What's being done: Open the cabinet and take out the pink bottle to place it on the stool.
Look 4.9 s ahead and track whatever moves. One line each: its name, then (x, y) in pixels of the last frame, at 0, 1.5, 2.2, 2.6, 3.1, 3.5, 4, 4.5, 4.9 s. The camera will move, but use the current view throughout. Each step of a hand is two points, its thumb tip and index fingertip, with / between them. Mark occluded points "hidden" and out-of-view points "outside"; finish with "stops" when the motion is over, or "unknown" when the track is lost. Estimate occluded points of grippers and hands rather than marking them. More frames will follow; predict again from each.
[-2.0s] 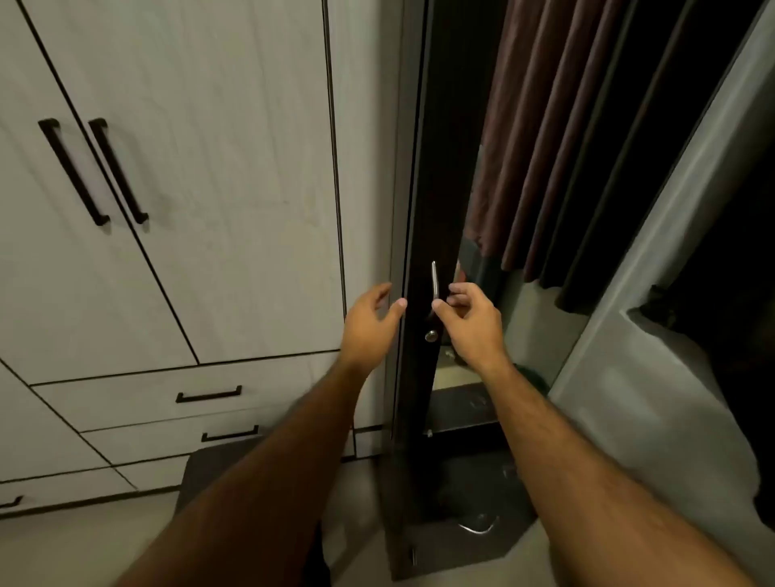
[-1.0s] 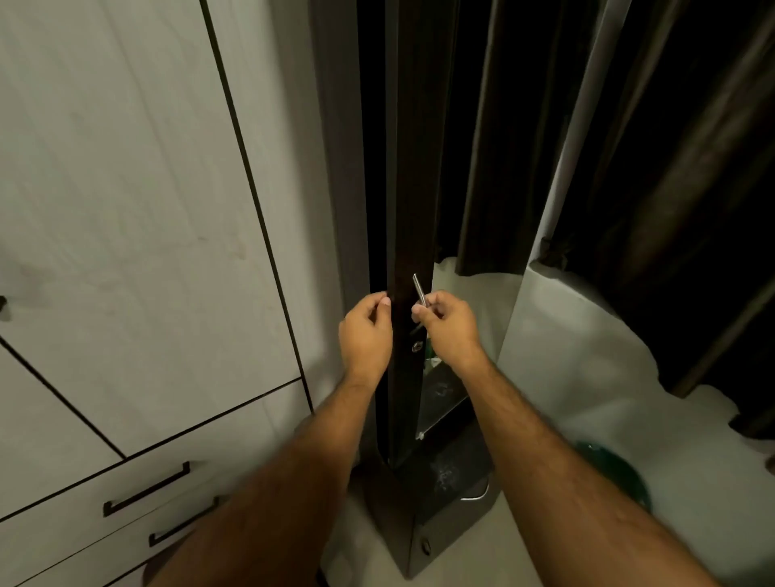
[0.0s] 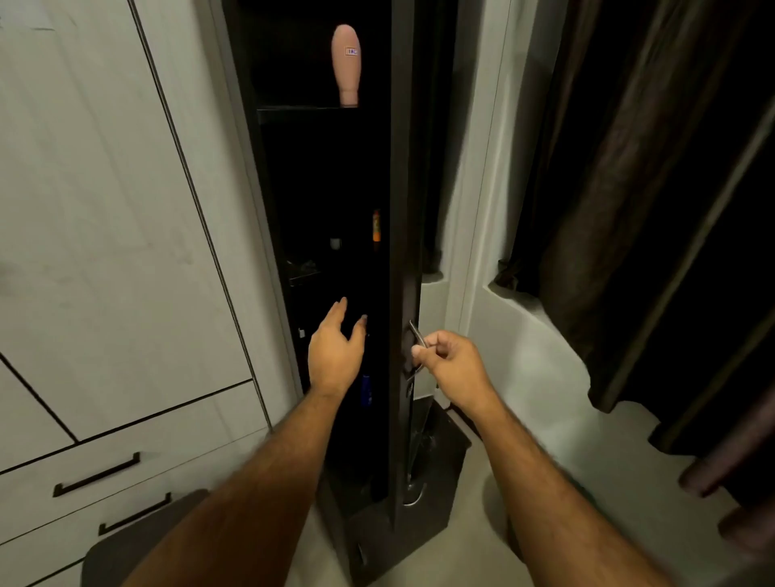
dark mirrored cabinet door: (414, 230) (548, 201) (542, 241) stops
left hand: (363, 318)/(342, 298) (470, 330)/(458, 302) (546, 411)/(542, 378) (640, 522)/(639, 478) (546, 460)/(538, 422) (450, 374)/(430, 320) (399, 230)/(375, 170) (398, 94)/(360, 21) (349, 53)/outside
right hand: (414, 349)/(417, 358) (596, 340)/(586, 355) (609, 450)/(629, 450) (707, 580)/(722, 586) (591, 480)/(596, 480) (458, 350)/(480, 325) (407, 200)/(430, 157) (384, 67)/(403, 19) (369, 47)/(389, 3)

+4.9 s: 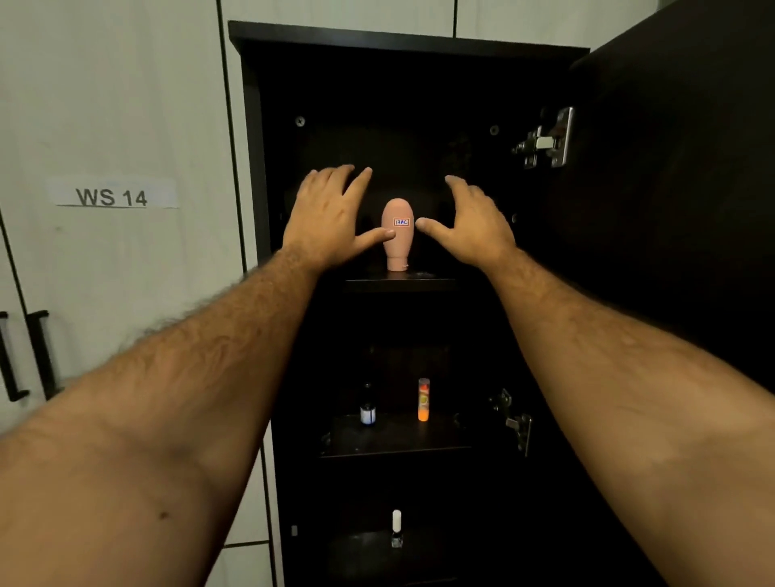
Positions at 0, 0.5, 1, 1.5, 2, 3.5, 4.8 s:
pink bottle: (398, 234) (397, 232) (400, 217) (296, 271) (118, 453) outside outside
left hand: (389, 227)/(362, 166) (387, 229)/(376, 211) (390, 220)/(388, 203) (274, 272)/(278, 252) (85, 466)/(101, 442) outside outside
right hand: (418, 219)/(450, 178) (402, 232)/(410, 212) (403, 222)/(409, 205) (297, 276)/(300, 256) (113, 461)/(130, 441) outside outside

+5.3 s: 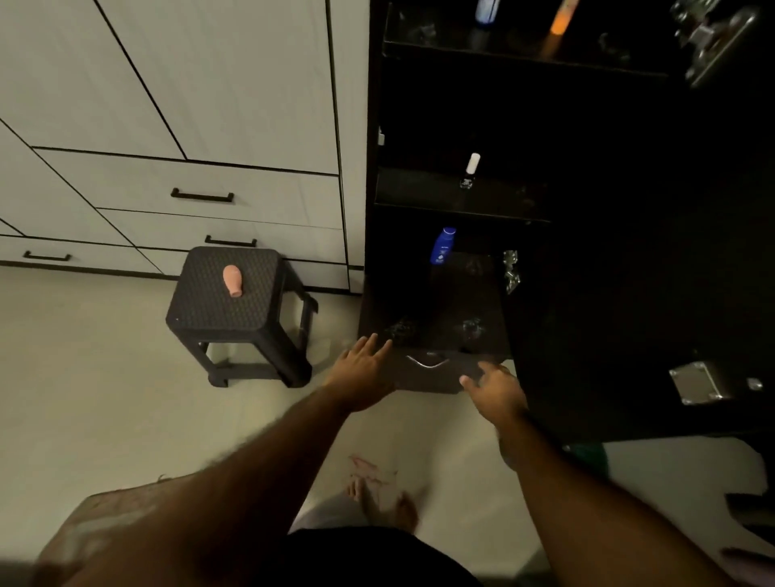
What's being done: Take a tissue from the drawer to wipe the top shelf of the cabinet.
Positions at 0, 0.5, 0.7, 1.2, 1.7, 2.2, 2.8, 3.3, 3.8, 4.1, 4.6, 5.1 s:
dark drawer with curved metal handle: (426, 366) (426, 366) (426, 366) (423, 369) (426, 372) (428, 401) (433, 423) stops
green and white tissue pack: hidden hidden hidden hidden (447, 366) (447, 366) (434, 372) stops
left hand: (397, 379)/(387, 333) (413, 416)/(404, 379) (421, 404)/(415, 370) (419, 395)/(424, 367) (418, 385)/(418, 377) (415, 424)/(416, 416) (417, 404)/(414, 401) (416, 388)/(416, 372) (416, 389)/(416, 374) (433, 383)/(433, 376) (427, 385)/(431, 385) (436, 402)/(433, 393)
right hand: (463, 375)/(482, 362) (456, 424)/(469, 407) (446, 407)/(453, 387) (432, 396)/(430, 367) (445, 383)/(451, 381) (449, 427)/(448, 420) (441, 384)/(438, 385) (434, 371)/(431, 370) (441, 376)/(436, 380) (447, 384)/(443, 383) (443, 383)/(443, 382) (447, 376)/(446, 377)

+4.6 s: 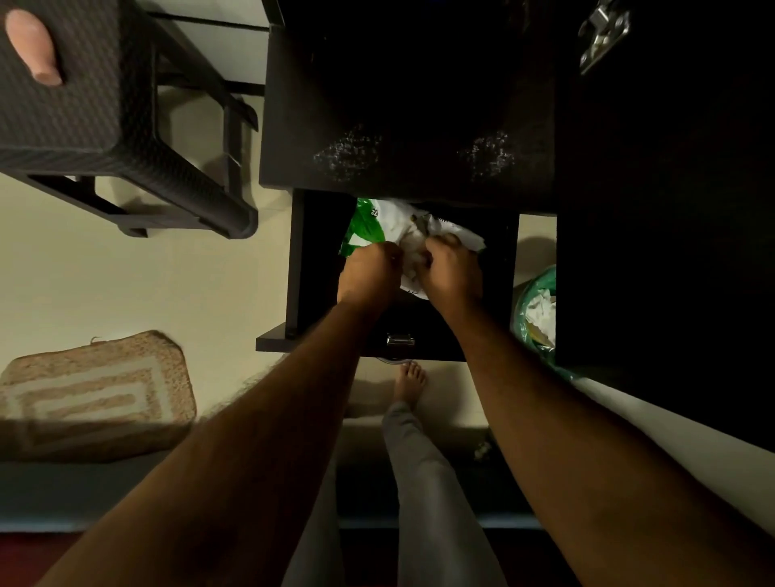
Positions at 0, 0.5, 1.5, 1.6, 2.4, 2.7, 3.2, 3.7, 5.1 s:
dark drawer with curved metal handle: (401, 315) (401, 315) (401, 315) (401, 315) (401, 315) (401, 315) (401, 315) (405, 285) (409, 237)
green and white tissue pack: (409, 242) (404, 245) (410, 243) (412, 240) (424, 257) (422, 251) (422, 251) (422, 251) hidden
white tissue: hidden (417, 250) (449, 228) (449, 225) (458, 221) (414, 256) (364, 356) (354, 315) outside
left hand: (396, 260)/(404, 258) (410, 287)/(408, 270) (415, 277)/(416, 250) (417, 282)/(424, 243) (424, 229)/(431, 253) (410, 258)/(416, 263) (357, 366)/(351, 356) (338, 317)/(337, 312) outside
right hand: (424, 256)/(426, 253) (433, 244)/(431, 245) (478, 224)/(473, 224) (477, 225)/(472, 224) (483, 213)/(476, 214) (439, 280)/(435, 284) (470, 376)/(459, 373) (468, 340)/(460, 327) outside

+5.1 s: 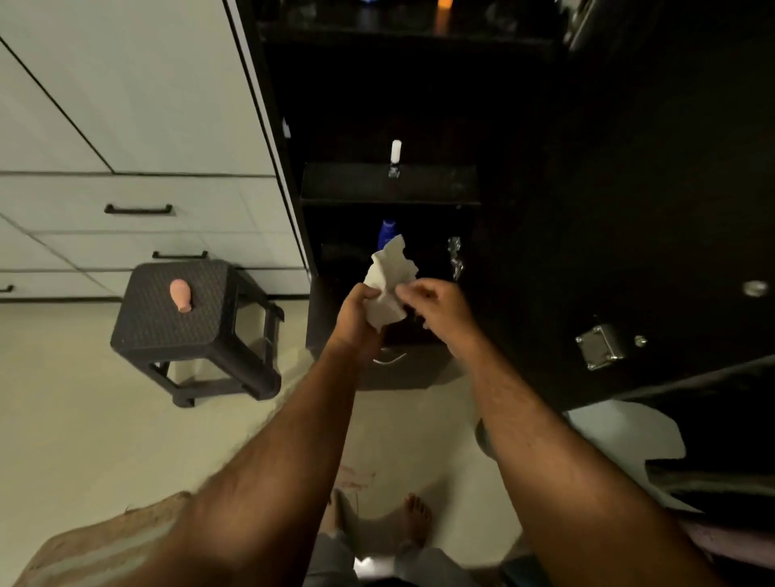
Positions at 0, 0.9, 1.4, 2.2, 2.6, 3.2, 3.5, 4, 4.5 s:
white tissue: (389, 281) (416, 187) (458, 142) (483, 52) outside outside outside outside outside
left hand: (379, 291)/(395, 289) (355, 183)/(368, 179) (418, 154)/(421, 110) (449, 9)/(453, 12) outside outside outside outside outside
right hand: (400, 290)/(399, 293) (442, 165)/(446, 155) (508, 128)/(509, 84) (499, 46)/(513, 29) outside outside outside outside outside

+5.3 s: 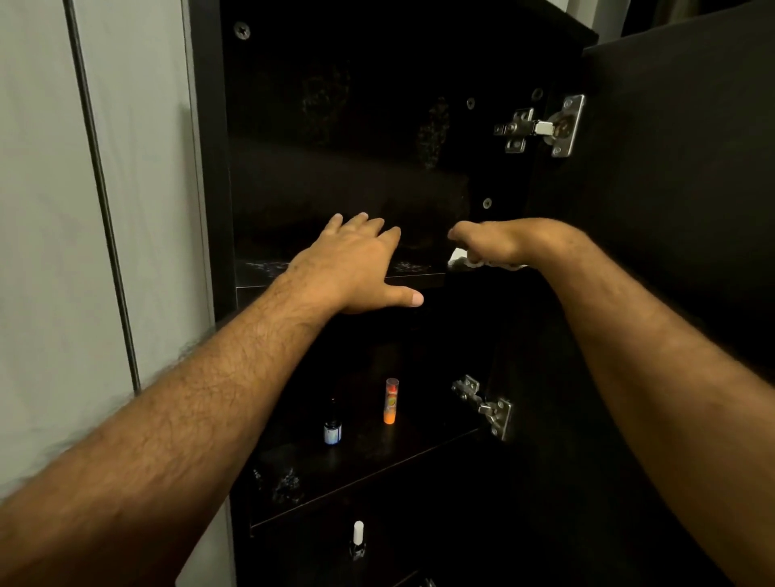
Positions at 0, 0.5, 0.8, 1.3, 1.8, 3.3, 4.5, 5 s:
white tissue: (460, 259) (456, 258) (433, 254) (430, 255) (427, 263) (383, 266) (367, 260) (343, 262)
left hand: (418, 297)/(396, 223) (421, 292)/(397, 218) (423, 291)/(397, 218) (431, 290)/(400, 219) (432, 300)/(391, 225) (326, 308)/(284, 177) (288, 335)/(218, 196) (270, 336)/(191, 202)
right hand: (449, 229)/(463, 245) (433, 201)/(460, 244) (428, 217)/(435, 255) (427, 219)/(420, 243) (432, 227)/(402, 258) (387, 239)/(369, 275) (364, 226)/(362, 275) (346, 236)/(352, 270)

